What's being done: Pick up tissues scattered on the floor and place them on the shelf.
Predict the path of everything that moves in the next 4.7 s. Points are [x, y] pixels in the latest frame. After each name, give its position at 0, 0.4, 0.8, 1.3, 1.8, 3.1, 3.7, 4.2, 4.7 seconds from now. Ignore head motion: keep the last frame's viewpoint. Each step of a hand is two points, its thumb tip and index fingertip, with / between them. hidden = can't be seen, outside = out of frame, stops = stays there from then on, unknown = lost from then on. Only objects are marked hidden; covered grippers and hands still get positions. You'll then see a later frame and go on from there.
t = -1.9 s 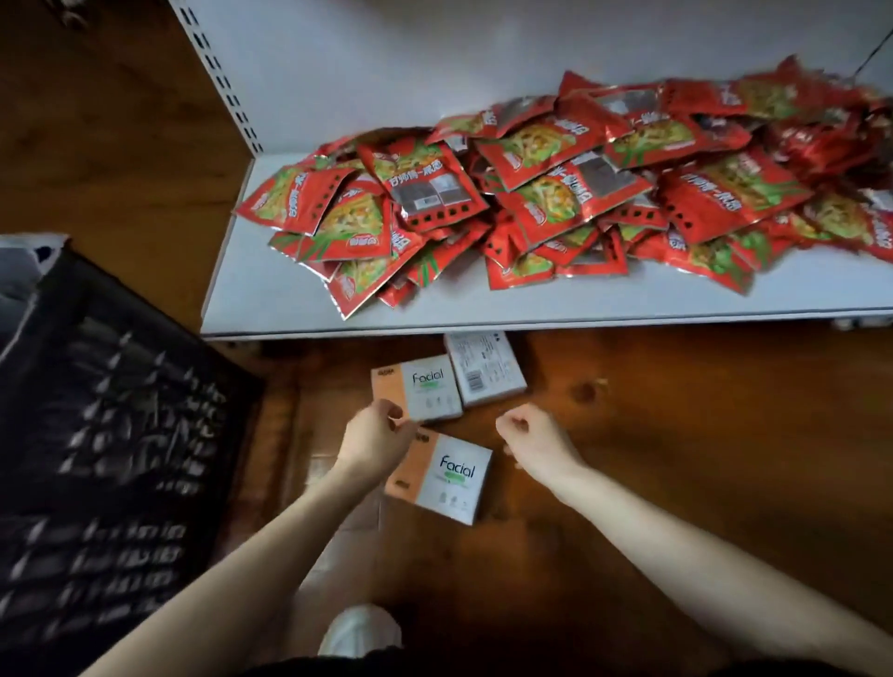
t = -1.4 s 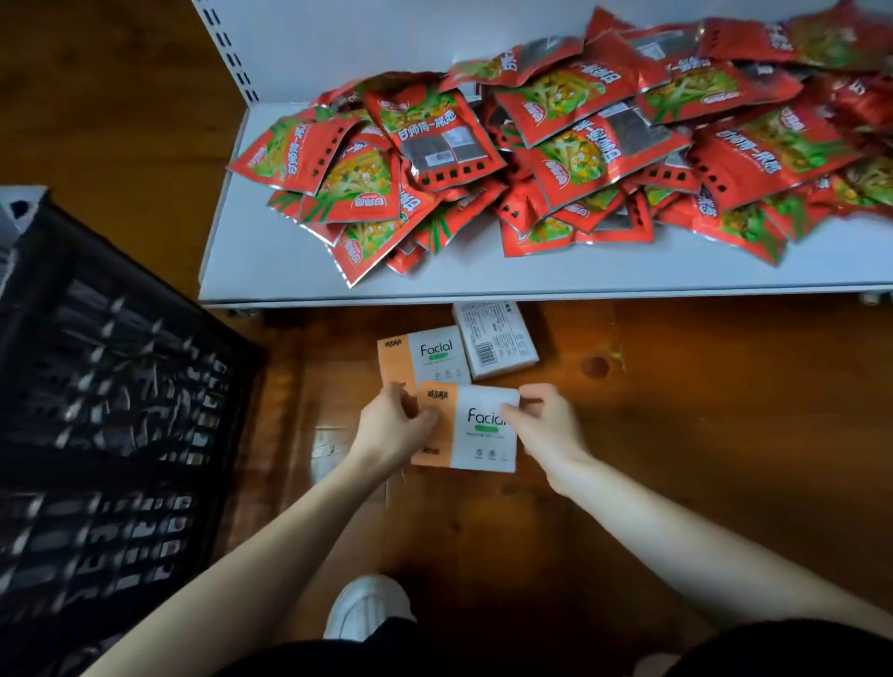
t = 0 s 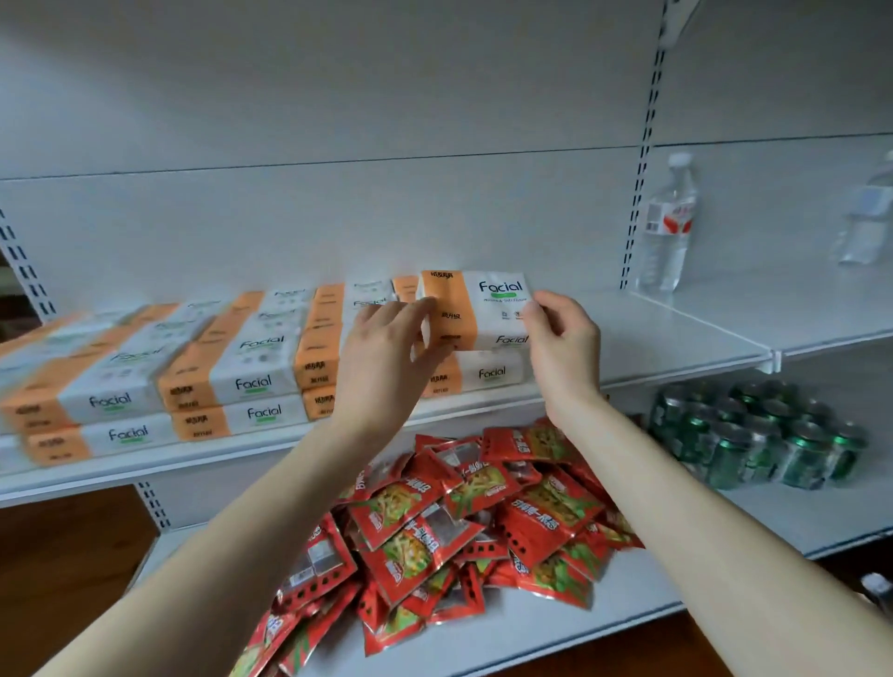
orange and white tissue pack: [474, 310] [461, 329] [463, 333] [477, 325] stops
orange and white tissue pack: outside outside outside outside outside [145, 639] outside [28, 282] [42, 300]
left hand: [446, 335]/[428, 290] [424, 386]/[417, 336] [425, 378]/[417, 337] [359, 579]/[359, 573] outside outside outside outside outside/[35, 305]
right hand: [529, 304]/[529, 292] [513, 309]/[499, 305] [521, 308]/[519, 301] [409, 565]/[397, 568] outside outside/[221, 629] [10, 321]/[27, 293] [73, 284]/[96, 272] [79, 297]/[111, 304]

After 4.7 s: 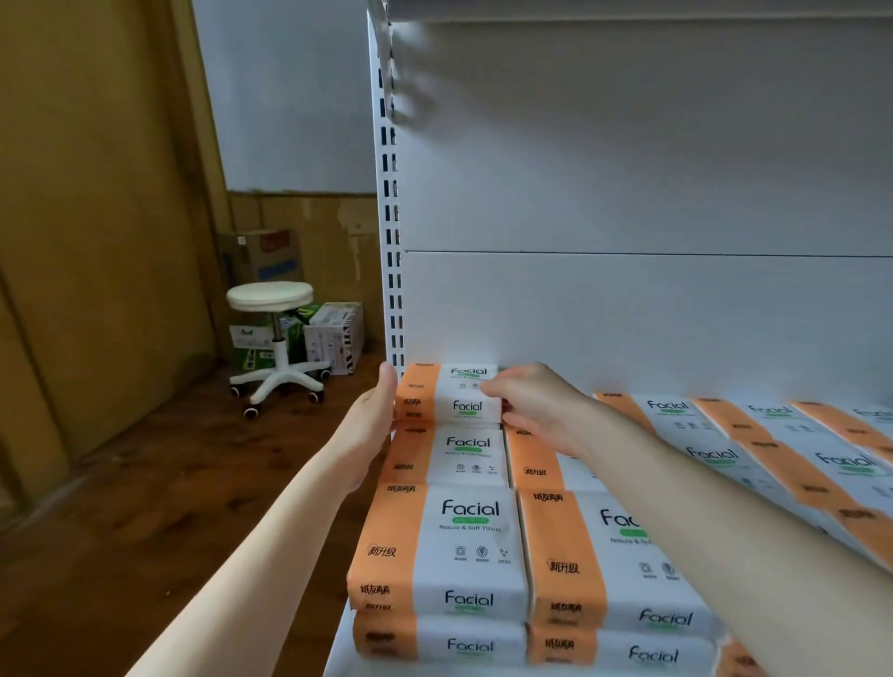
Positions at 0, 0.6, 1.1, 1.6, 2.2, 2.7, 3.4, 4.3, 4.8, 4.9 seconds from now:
orange and white tissue pack: [448, 392] [464, 399] stops
orange and white tissue pack: outside outside outside outside outside outside outside [755, 473] [577, 370] [567, 380]
left hand: [392, 360]/[413, 385] [570, 428]/[536, 395] outside outside outside outside outside [702, 463]/[675, 479] [541, 385]/[533, 356] [532, 387]/[525, 363]
right hand: [479, 393]/[487, 396] [597, 396]/[590, 373] outside outside outside outside outside [833, 491]/[853, 492] [625, 373]/[610, 354] [616, 384]/[599, 386]

